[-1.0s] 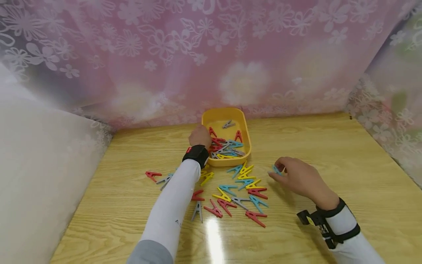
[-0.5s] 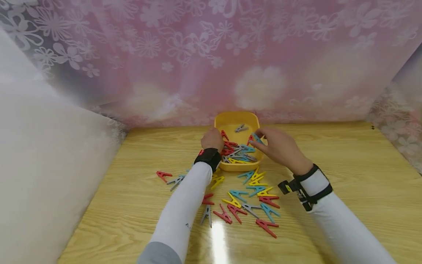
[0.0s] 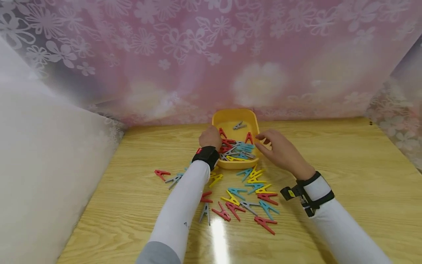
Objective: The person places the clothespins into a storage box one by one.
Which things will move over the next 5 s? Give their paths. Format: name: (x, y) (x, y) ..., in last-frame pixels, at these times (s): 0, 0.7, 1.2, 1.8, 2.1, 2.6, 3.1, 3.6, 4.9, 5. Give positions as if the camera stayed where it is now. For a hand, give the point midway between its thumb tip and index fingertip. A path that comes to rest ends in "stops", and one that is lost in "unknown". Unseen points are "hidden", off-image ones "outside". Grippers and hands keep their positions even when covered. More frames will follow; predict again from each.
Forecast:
yellow clothespin: (264, 190) (264, 190) (264, 190) (264, 190) (264, 190) (264, 190) (262, 192) (263, 156) (231, 145) (231, 145)
right hand: (259, 143) (275, 186) (277, 186) (276, 191) (275, 192) (273, 191) (273, 192) (274, 161) (265, 180) (265, 180)

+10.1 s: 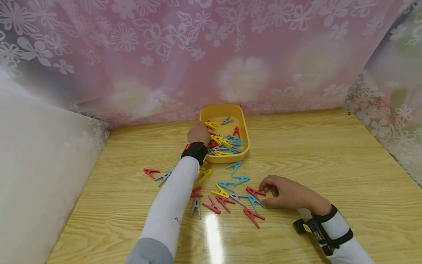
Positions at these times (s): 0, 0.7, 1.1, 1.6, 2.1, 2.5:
red clothespin: (255, 193) (255, 192) (257, 191) (257, 187) (258, 146) (226, 135)
right hand: (263, 196) (261, 193) (262, 193) (265, 192) (264, 153) (245, 129)

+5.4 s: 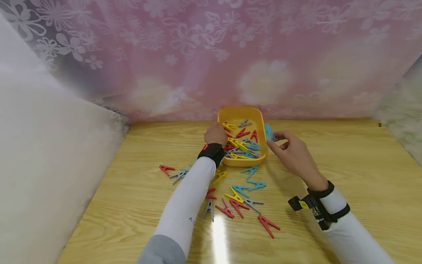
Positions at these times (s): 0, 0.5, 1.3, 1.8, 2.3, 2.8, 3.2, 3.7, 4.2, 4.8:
blue clothespin: (269, 133) (244, 132) (244, 132) (244, 132) (244, 132) (244, 132) (244, 132) (244, 132) hidden hidden
red clothespin: (267, 224) (267, 224) (267, 224) (267, 224) (269, 218) (272, 211) (276, 162) (257, 126) (235, 136) (235, 136)
right hand: (273, 138) (267, 137) (281, 189) (278, 221) (276, 225) (279, 215) (281, 169) (263, 132) (265, 137) (255, 179)

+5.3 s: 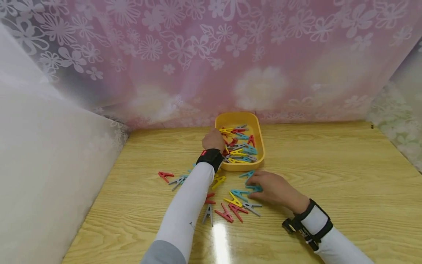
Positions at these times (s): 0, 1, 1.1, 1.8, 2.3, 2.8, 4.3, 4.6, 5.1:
blue clothespin: (255, 188) (243, 133) (241, 136) hidden hidden hidden hidden hidden hidden
right hand: (250, 191) (248, 133) (249, 133) (247, 166) (245, 179) (246, 183) (250, 141) (254, 161) (259, 199)

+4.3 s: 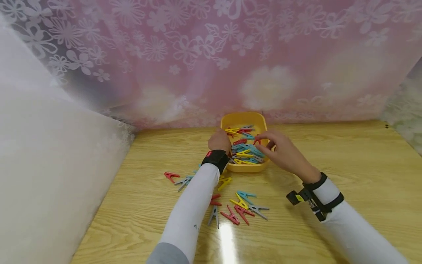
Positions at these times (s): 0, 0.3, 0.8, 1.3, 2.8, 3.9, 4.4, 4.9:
gray clothespin: (258, 210) (258, 210) (258, 210) (258, 208) (239, 140) hidden hidden hidden
left hand: (227, 137) (227, 136) (227, 136) (227, 135) (227, 136) (227, 137) (228, 139) (202, 135)
right hand: (257, 144) (262, 164) (266, 204) (269, 212) (265, 145) (267, 132) (268, 137) (266, 136)

